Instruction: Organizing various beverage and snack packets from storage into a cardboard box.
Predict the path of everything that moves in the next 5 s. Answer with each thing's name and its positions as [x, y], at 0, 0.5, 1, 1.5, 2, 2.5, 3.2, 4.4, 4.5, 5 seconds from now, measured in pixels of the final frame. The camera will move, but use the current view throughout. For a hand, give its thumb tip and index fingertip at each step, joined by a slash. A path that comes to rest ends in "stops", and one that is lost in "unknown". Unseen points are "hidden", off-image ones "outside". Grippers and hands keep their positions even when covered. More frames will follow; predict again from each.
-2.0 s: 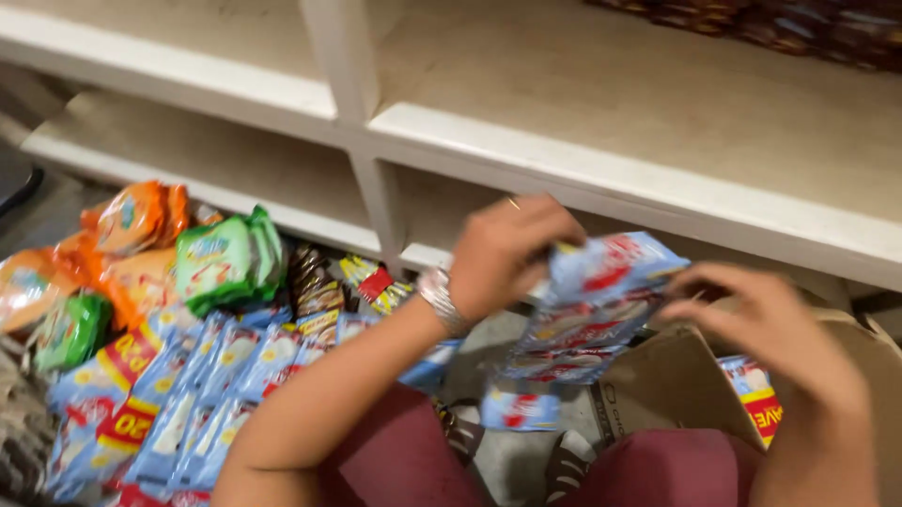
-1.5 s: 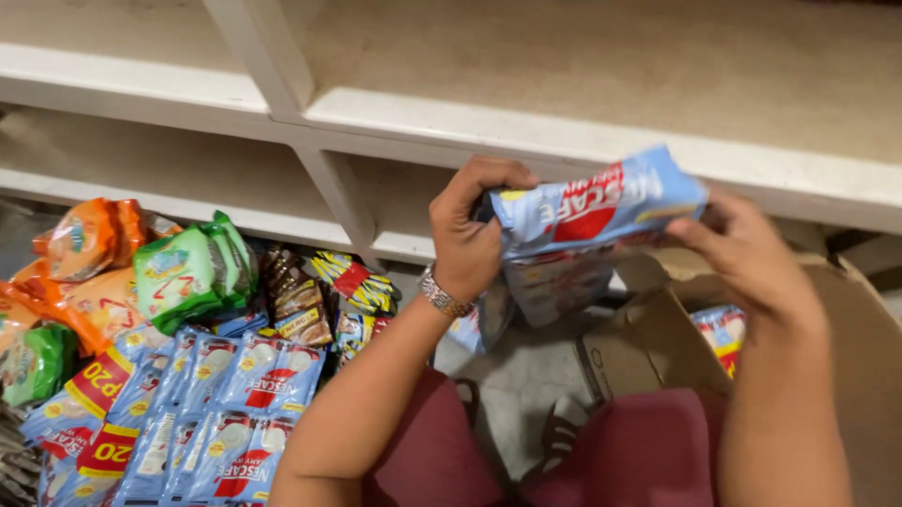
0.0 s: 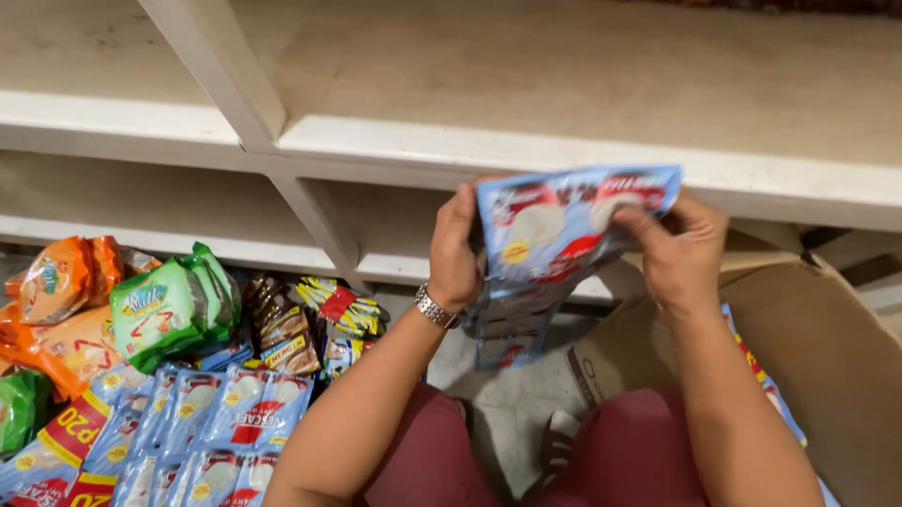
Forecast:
light blue Nescafe Creamy White sachet strip: [557, 251] [583, 227] [609, 203] [586, 181] [562, 277] [573, 280] [613, 253] [587, 221] [588, 217] [542, 196]
left hand: [494, 206]/[514, 185] [552, 228]/[533, 195] [551, 246]/[542, 219] [531, 206]/[529, 188] [523, 204]/[527, 189] [520, 213]/[540, 195] [571, 288]/[561, 201] [563, 248]/[531, 188] [563, 248]/[525, 185] [500, 199]/[472, 161]
right hand: [611, 220]/[617, 201] [651, 202]/[700, 129] [624, 196]/[640, 172] [601, 228]/[610, 191] [603, 233]/[603, 208] [606, 245]/[618, 240] [663, 200]/[677, 221] [619, 257]/[642, 211] [605, 288]/[636, 218] [601, 281]/[600, 248]

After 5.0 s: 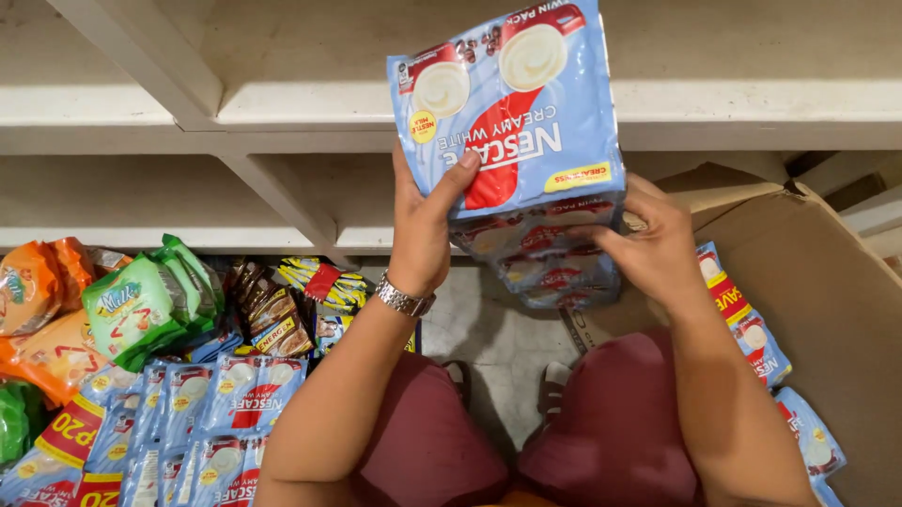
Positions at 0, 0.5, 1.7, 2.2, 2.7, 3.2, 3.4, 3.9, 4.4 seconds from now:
light blue Nescafe Creamy White sachet strip: [514, 148] [549, 166] [571, 208] [572, 180] [483, 152] [565, 186] [595, 194] [595, 200] [584, 195]
left hand: [467, 158]/[434, 116] [501, 178]/[446, 98] [539, 207]/[507, 143] [540, 211]/[503, 130] [440, 159]/[381, 109] [509, 182]/[451, 118] [534, 199]/[489, 131] [521, 218]/[510, 163] [512, 203]/[513, 170]
right hand: [586, 234]/[582, 199] [610, 208]/[625, 203] [623, 196]/[686, 148] [634, 182]/[632, 143] [571, 267]/[560, 250] [668, 227]/[721, 158] [675, 230]/[748, 147] [635, 177]/[695, 132] [670, 165]/[621, 163]

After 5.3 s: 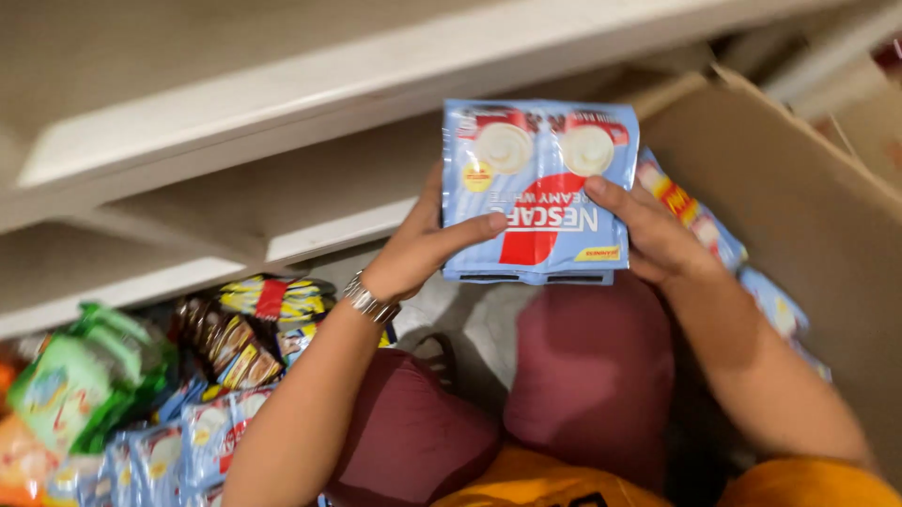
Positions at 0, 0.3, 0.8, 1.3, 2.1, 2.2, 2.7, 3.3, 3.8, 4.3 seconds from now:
light blue Nescafe Creamy White sachet strip: [537, 192] [663, 185] [815, 218] [791, 263] [774, 307] [761, 304] [763, 311] [758, 308] [745, 291] hidden
left hand: [499, 227]/[469, 155] [610, 227]/[593, 149] [825, 202]/[784, 175] [799, 235]/[765, 236] [763, 293]/[728, 298] [746, 299]/[712, 298] [715, 329]/[713, 294] [696, 335]/[724, 300] [762, 307]/[794, 295] [389, 259]/[383, 219]
right hand: [595, 181]/[561, 171] [742, 200]/[711, 147] [875, 224]/[801, 220] [825, 278]/[780, 279] [823, 297]/[787, 312] [809, 297]/[781, 305] [792, 305]/[780, 308] [758, 317]/[818, 313] [713, 319]/[736, 293] [577, 215]/[562, 209]

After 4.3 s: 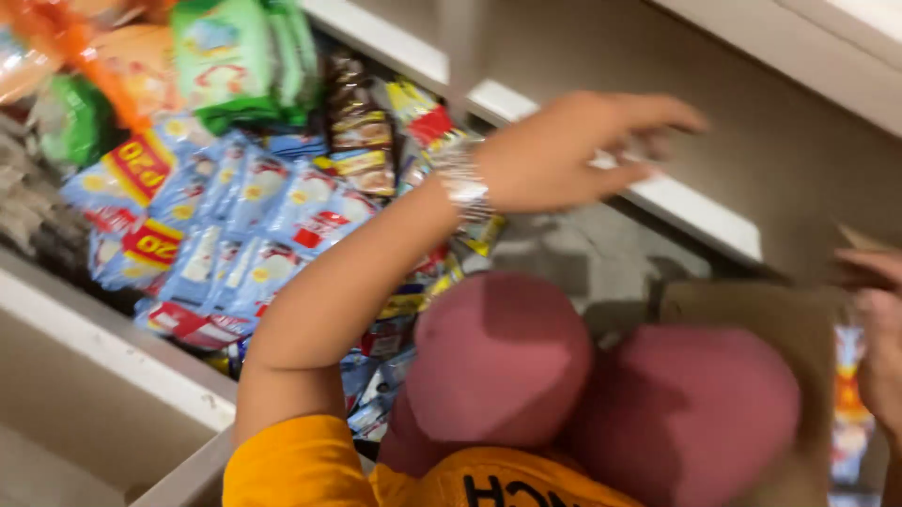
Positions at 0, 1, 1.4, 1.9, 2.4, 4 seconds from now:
brown Energen sachet strip: [362, 166] [362, 166] [362, 166] [387, 132] [325, 159] [708, 391]
left hand: [650, 171]/[702, 121] [400, 189]/[404, 170] [409, 187]/[407, 156] [396, 176]/[399, 166] [429, 191]/[433, 163] [561, 281]/[582, 223]
right hand: [863, 291]/[846, 268] [695, 268]/[692, 229] [673, 291]/[676, 251] [554, 198]/[547, 183] [493, 252]/[507, 192] unknown

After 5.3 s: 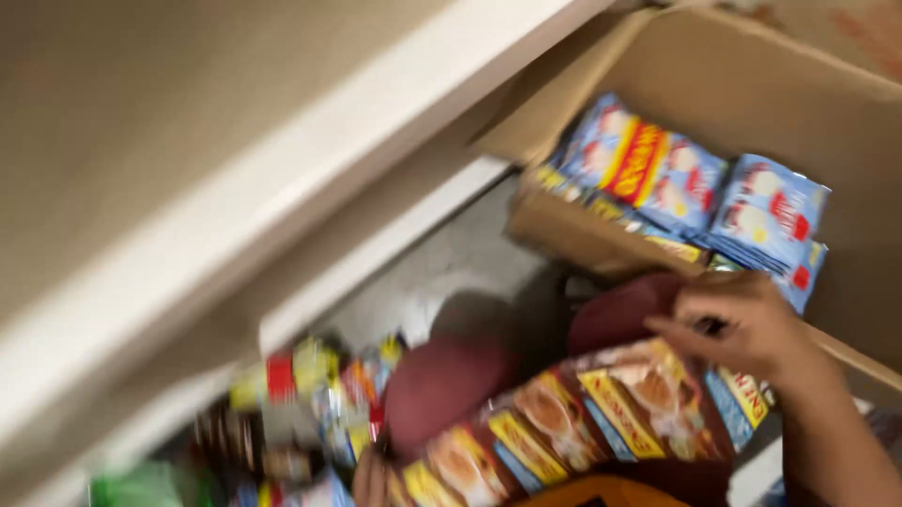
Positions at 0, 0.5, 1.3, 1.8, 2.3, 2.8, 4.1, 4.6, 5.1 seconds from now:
brown Energen sachet strip: [571, 422] [733, 380] [616, 359] [660, 399] [678, 389] [685, 408] [767, 444] [772, 451] [741, 442]
right hand: [667, 320]/[698, 321] [732, 342]/[738, 345] [743, 442]/[751, 441] [846, 386]/outside [797, 399]/[857, 364] [750, 423]/[788, 386] [710, 421]/[729, 378] [662, 404]/[682, 355] [662, 404]/[681, 361]

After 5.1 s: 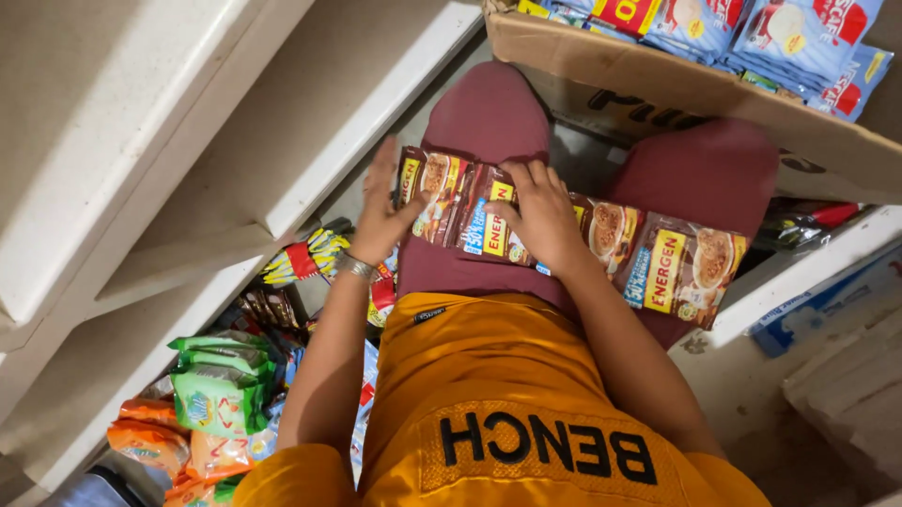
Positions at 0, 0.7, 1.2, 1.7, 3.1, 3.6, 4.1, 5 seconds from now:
brown Energen sachet strip: [564, 228] [479, 223] [488, 223] [478, 260] [545, 258] [543, 264] [553, 274] [458, 260]
left hand: [431, 197]/[406, 144] [371, 222]/[341, 197] [380, 224]/[360, 197] [368, 250]/[368, 207] [494, 244]/[492, 203] [485, 251]/[515, 241] [427, 252]/[464, 234] [407, 264]/[413, 228]
right hand: [490, 205]/[506, 165] [492, 226]/[483, 199] [500, 208]/[516, 166] [518, 274]/[515, 229] [616, 217]/[570, 237] [595, 177]/[555, 201] [671, 146]/[645, 189] [534, 244]/[528, 194]

